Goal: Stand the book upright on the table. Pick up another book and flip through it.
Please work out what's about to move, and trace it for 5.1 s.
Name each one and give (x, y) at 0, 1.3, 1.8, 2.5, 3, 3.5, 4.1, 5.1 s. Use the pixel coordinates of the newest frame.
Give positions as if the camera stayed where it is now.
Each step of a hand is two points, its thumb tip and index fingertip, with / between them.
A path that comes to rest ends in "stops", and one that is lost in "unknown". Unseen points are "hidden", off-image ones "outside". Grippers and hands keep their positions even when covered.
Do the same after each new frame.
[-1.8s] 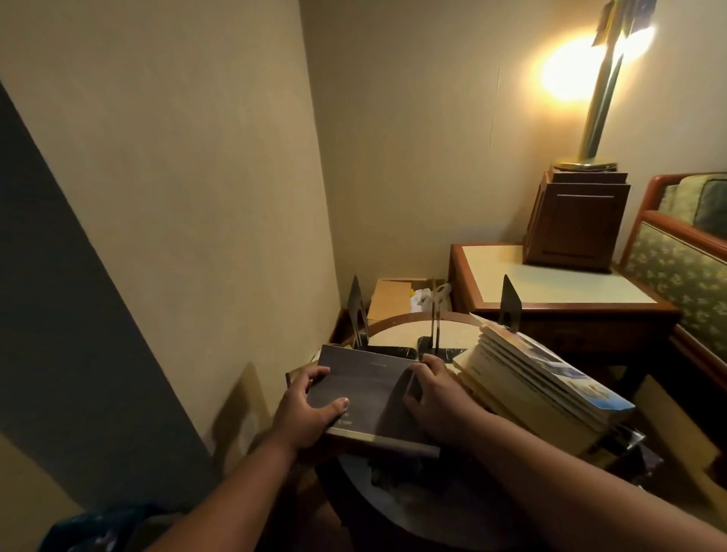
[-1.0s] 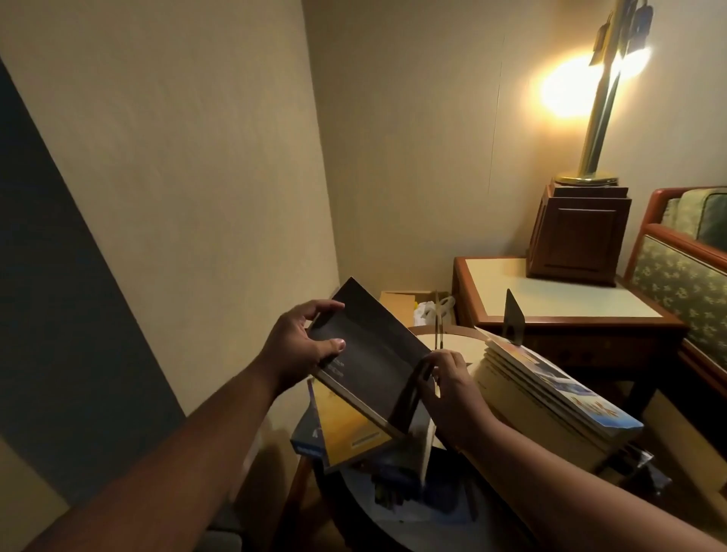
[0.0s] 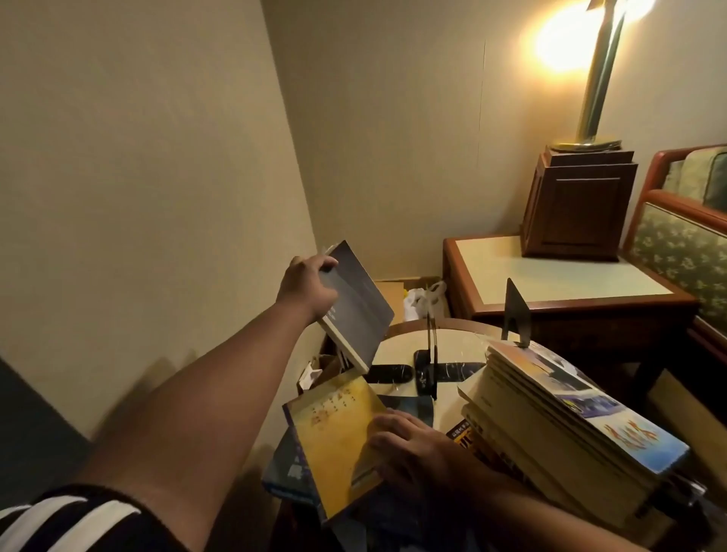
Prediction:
dark gray book: (356, 305) (380, 337) stops
paperback with blue illustrated cover: (577, 412) (577, 412) (577, 412) (545, 433) (532, 428) (585, 444) (591, 432) (571, 422)
left hand: (330, 290)/(336, 261) (366, 344)/(367, 310) (416, 441)/(415, 417) (417, 445)/(416, 414) (496, 429)/(479, 387) (550, 410)/(526, 357) (559, 446)/(539, 414) (522, 423)/(525, 379)
right hand: (374, 462)/(366, 430) (388, 466)/(378, 431) (584, 342)/(556, 334) (558, 433)/(575, 414) (541, 431)/(550, 416) (628, 384)/(621, 371) (713, 407)/(698, 387) (547, 438)/(554, 400)

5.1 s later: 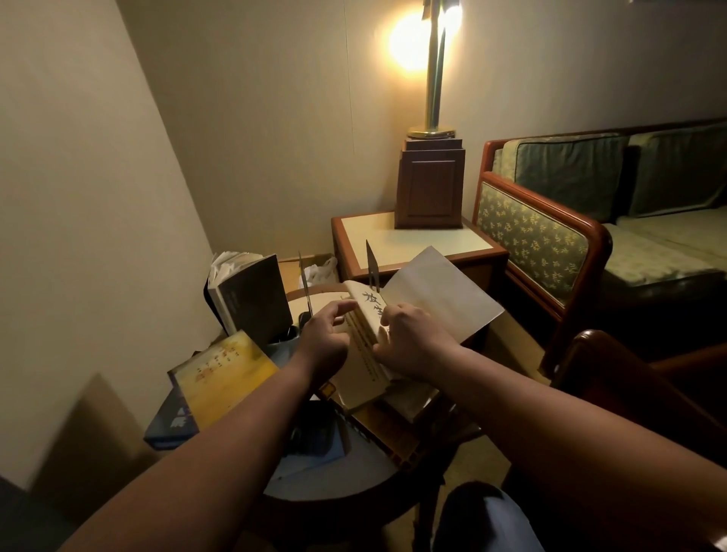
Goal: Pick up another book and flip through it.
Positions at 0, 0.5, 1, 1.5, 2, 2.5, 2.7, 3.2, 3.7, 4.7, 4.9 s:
paperback with blue illustrated cover: (384, 324) (405, 335) (394, 343) (393, 341) (393, 341) (398, 345) (397, 343) (391, 345) (391, 346) (385, 352) (385, 351)
left hand: (356, 333)/(360, 304) (389, 343)/(379, 317) (376, 356)/(367, 333) (369, 358)/(363, 336) (371, 354)/(366, 335) (424, 358)/(407, 315) (426, 364)/(410, 319) (426, 363)/(402, 312) (427, 366)/(403, 316) (414, 371)/(400, 320) (409, 372)/(398, 320)
right hand: (372, 341)/(381, 316) (445, 318)/(438, 288) (420, 340)/(418, 335) (445, 318)/(449, 288) (439, 361)/(416, 322) (440, 364)/(425, 340) (420, 364)/(426, 336) (402, 321)/(413, 302) (428, 360)/(427, 331) (404, 331)/(413, 307) (404, 353)/(415, 317)

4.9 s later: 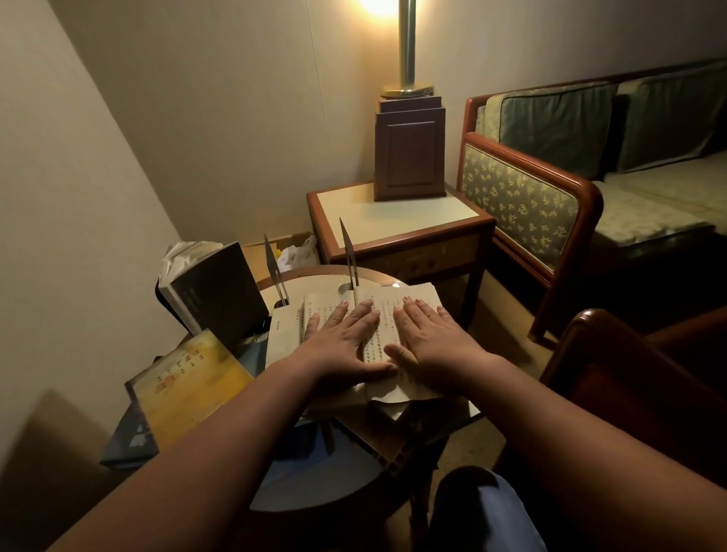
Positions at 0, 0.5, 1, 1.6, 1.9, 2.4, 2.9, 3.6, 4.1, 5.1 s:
left hand: (391, 366)/(378, 306) (353, 349)/(334, 308) (305, 327)/(313, 309) (360, 315)/(361, 299) (367, 317)/(370, 301) (338, 349)/(339, 321) (340, 357)/(336, 330) (385, 333)/(373, 295) (401, 350)/(383, 301) (399, 378)/(383, 307)
right hand: (385, 345)/(396, 303) (390, 360)/(396, 317) (390, 360)/(395, 315) (381, 312)/(385, 296) (379, 318)/(381, 304) (399, 339)/(379, 325) (351, 355)/(375, 328) (435, 332)/(439, 304) (432, 346)/(429, 310) (386, 336)/(395, 301)

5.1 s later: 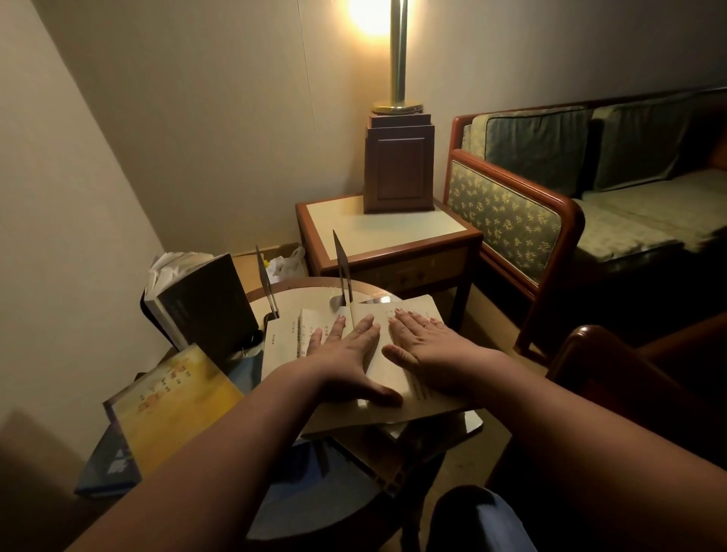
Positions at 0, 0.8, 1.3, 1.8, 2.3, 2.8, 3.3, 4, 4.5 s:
paperback with blue illustrated cover: (363, 364) (354, 370) (364, 369) (364, 369) (356, 371) (357, 369) (353, 368) (349, 372) (360, 374)
left hand: (397, 395)/(379, 321) (391, 402)/(365, 321) (385, 400)/(367, 322) (387, 409)/(368, 323) (387, 407)/(370, 324) (385, 404)/(368, 322) (325, 370)/(290, 328) (327, 347)/(328, 330) (363, 341)/(365, 325)
right hand: (383, 351)/(391, 315) (375, 358)/(382, 315) (400, 402)/(401, 351) (389, 373)/(396, 330) (367, 333)/(383, 298) (386, 389)/(388, 334) (384, 387)/(385, 332) (384, 385)/(388, 332) (374, 329)/(380, 320)

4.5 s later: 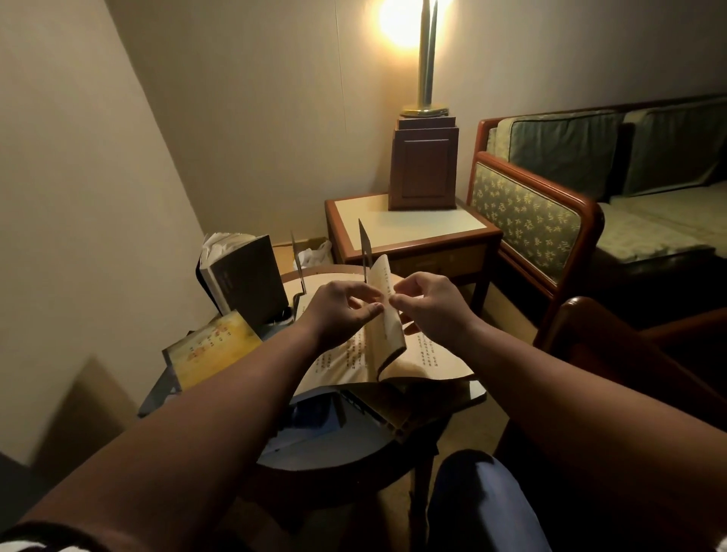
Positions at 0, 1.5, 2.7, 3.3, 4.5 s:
left hand: (380, 305)/(383, 294) (362, 332)/(353, 312) (402, 353)/(394, 301) (405, 357)/(391, 297) (406, 357)/(393, 300)
right hand: (390, 295)/(396, 289) (403, 300)/(411, 276) (406, 350)/(411, 313) (389, 307)/(398, 279) (414, 342)/(418, 312)

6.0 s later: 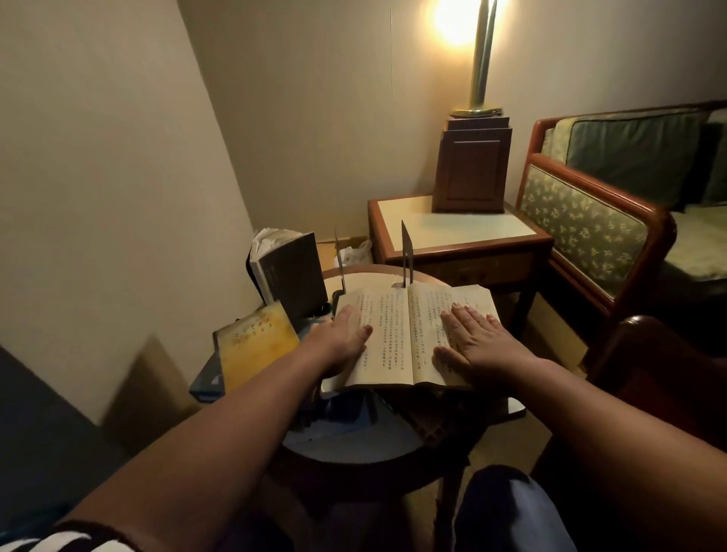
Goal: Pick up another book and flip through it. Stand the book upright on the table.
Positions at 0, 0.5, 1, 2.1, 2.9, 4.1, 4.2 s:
paperback with blue illustrated cover: (410, 336) (412, 335) (413, 327) (451, 319) (411, 323) (356, 302) (341, 298)
left hand: (370, 325)/(348, 303) (372, 305)/(349, 293) (371, 291)/(353, 263) (446, 299)/(452, 281) (388, 328)/(386, 315) (350, 288)/(345, 262) (326, 280)/(320, 250)
right hand: (435, 348)/(445, 309) (439, 346)/(446, 306) (438, 342)/(446, 303) (475, 275)/(472, 267) (417, 326)/(429, 313) (380, 317)/(380, 285) (384, 329)/(384, 294)

